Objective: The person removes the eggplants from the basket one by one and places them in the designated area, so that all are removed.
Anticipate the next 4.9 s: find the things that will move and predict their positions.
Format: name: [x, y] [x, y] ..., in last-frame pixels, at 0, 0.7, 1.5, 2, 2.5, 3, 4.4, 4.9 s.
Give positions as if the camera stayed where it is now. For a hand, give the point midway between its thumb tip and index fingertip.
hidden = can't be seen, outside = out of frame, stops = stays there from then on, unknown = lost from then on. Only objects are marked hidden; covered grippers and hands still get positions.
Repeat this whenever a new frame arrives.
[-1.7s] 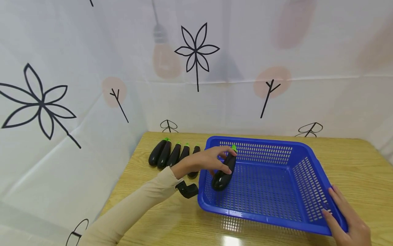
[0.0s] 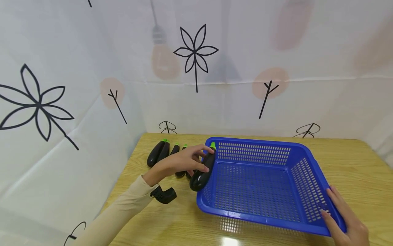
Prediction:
dark toy eggplant: [203, 170] [195, 170] [184, 168] [178, 166] [171, 162] [166, 159] [150, 150] [146, 149]
left hand: [218, 162] [208, 161] [196, 159] [191, 157] [184, 153] [176, 150] [160, 142] [156, 141]

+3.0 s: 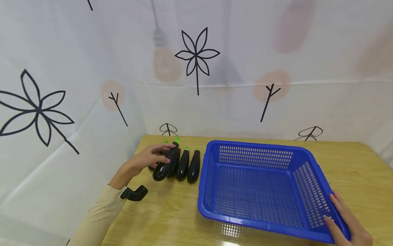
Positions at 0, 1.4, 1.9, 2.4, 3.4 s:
dark toy eggplant: [166, 163] [151, 153] [147, 152] stops
left hand: [177, 153] [161, 145] [157, 144] [154, 145] [151, 147]

